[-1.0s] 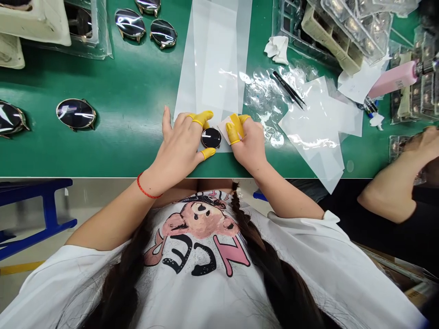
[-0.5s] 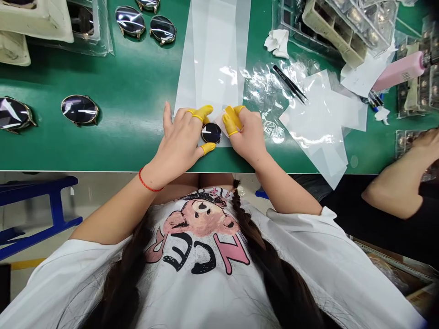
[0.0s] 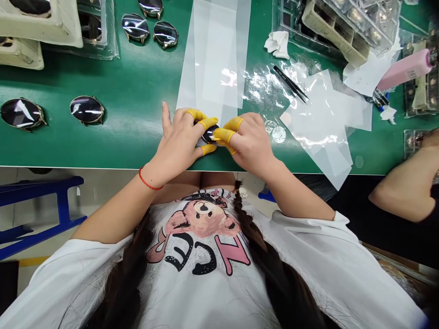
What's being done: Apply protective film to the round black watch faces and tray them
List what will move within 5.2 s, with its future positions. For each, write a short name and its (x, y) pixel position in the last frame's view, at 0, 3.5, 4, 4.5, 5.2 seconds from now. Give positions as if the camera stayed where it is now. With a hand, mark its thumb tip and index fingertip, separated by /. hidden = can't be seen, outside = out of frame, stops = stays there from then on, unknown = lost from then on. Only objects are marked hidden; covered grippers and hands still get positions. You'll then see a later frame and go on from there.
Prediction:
round black watch face: (210, 134) (201, 102) (201, 102) (201, 102) (201, 109)
small scraper card: (217, 136) (214, 91) (217, 91) (219, 90) (212, 92)
right hand: (224, 134)/(216, 134) (212, 100)/(216, 82) (213, 99)/(224, 95) (214, 99)/(225, 96) (213, 90)/(214, 97)

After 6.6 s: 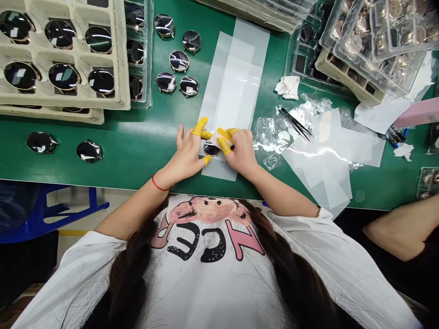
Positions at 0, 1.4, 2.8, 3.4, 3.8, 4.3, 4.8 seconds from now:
small scraper card: (217, 138) (223, 127) (222, 155) (221, 152) (223, 154) (228, 144) (232, 142)
left hand: (206, 156)/(208, 123) (208, 153)/(210, 124) (215, 154)/(218, 138) (214, 155)/(217, 138) (214, 155)/(218, 138) (214, 155)/(216, 138) (210, 154)/(214, 133)
right hand: (217, 139)/(222, 144) (227, 129)/(224, 130) (228, 155)/(219, 156) (223, 151)/(216, 149) (226, 157)/(220, 154) (232, 137)/(237, 147) (233, 136)/(241, 146)

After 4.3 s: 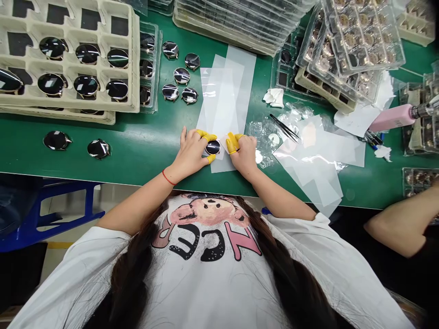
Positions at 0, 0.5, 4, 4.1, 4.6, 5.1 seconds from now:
round black watch face: (213, 146) (213, 148) (83, 19) stops
round black watch face: (98, 149) (98, 149) (98, 149) (98, 149) (99, 150) (197, 156)
left hand: (212, 155)/(214, 140) (209, 154)/(212, 135) (65, 152)/(32, 121) (86, 156)/(56, 127) (102, 162)/(77, 132) (196, 164)/(193, 142)

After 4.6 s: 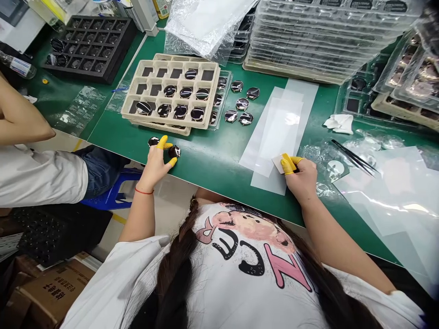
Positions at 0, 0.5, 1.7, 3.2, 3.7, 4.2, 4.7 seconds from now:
round black watch face: (174, 152) (244, 169) (246, 169) (244, 170) stops
small scraper card: (279, 164) (280, 163) (262, 168) (245, 160) (246, 162) (244, 159) (242, 165)
left hand: (174, 160)/(167, 138) (242, 176)/(243, 155) (242, 176)/(242, 162) (241, 178)/(244, 151) (243, 177)/(242, 147) (244, 176)/(241, 150) (241, 177)/(243, 152)
right hand: (283, 162)/(285, 165) (284, 160)/(288, 167) (262, 163)/(265, 170) (254, 159)/(251, 161) (248, 160)/(252, 164) (245, 156)/(242, 159) (248, 167)/(243, 168)

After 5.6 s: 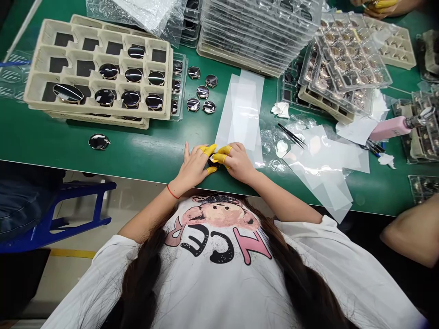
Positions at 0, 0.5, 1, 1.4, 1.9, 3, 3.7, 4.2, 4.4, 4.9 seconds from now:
round black watch face: (213, 159) (215, 160) (214, 160) (214, 160) (214, 161) (213, 160) (61, 62) (82, 67) stops
small scraper card: (215, 158) (222, 170) (221, 165) (223, 166) (220, 168) (214, 147) (230, 142) (227, 143) (226, 146) (221, 153)
left hand: (213, 167)/(216, 149) (213, 167)/(215, 146) (210, 167)/(214, 145) (211, 167)/(213, 145) (210, 167)/(213, 146) (210, 168)/(214, 145) (71, 82)/(51, 42) unknown
right hand: (222, 158)/(213, 159) (229, 169)/(219, 171) (227, 165)/(216, 166) (228, 167)/(221, 164) (225, 167)/(217, 170) (219, 147)/(220, 150) (231, 143)/(229, 141) (228, 144)/(227, 142) (227, 146)/(226, 146) (221, 153)/(231, 158)

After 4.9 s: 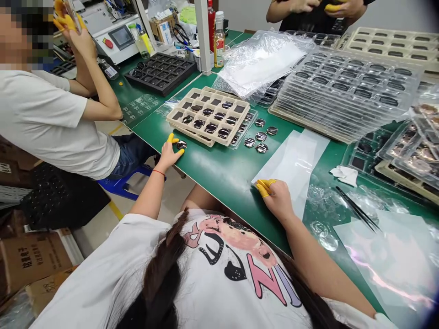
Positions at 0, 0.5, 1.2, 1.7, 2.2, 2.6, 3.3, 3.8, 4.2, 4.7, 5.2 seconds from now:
round black watch face: (180, 145) (243, 189) (243, 189) (243, 189) (240, 189) (242, 189) (242, 190) stops
small scraper card: (257, 186) (258, 183) (253, 189) (248, 189) (245, 190) (247, 181) (244, 180) (239, 198) (249, 192) (251, 201) (258, 196)
left hand: (183, 153)/(177, 137) (236, 193)/(240, 171) (238, 197)/(243, 178) (241, 197)/(245, 176) (238, 196)/(246, 174) (238, 196)/(247, 171) (238, 197)/(246, 171) (239, 195)/(248, 188) (241, 198)/(248, 187) stops
right hand: (258, 185)/(266, 194) (260, 185)/(262, 188) (254, 189)/(256, 194) (250, 187)/(251, 191) (249, 189)/(249, 193) (252, 182)/(250, 184) (247, 179)/(245, 183) (244, 201)/(236, 200) (254, 197)/(246, 194) (253, 203)/(249, 201) (263, 196)/(263, 203)

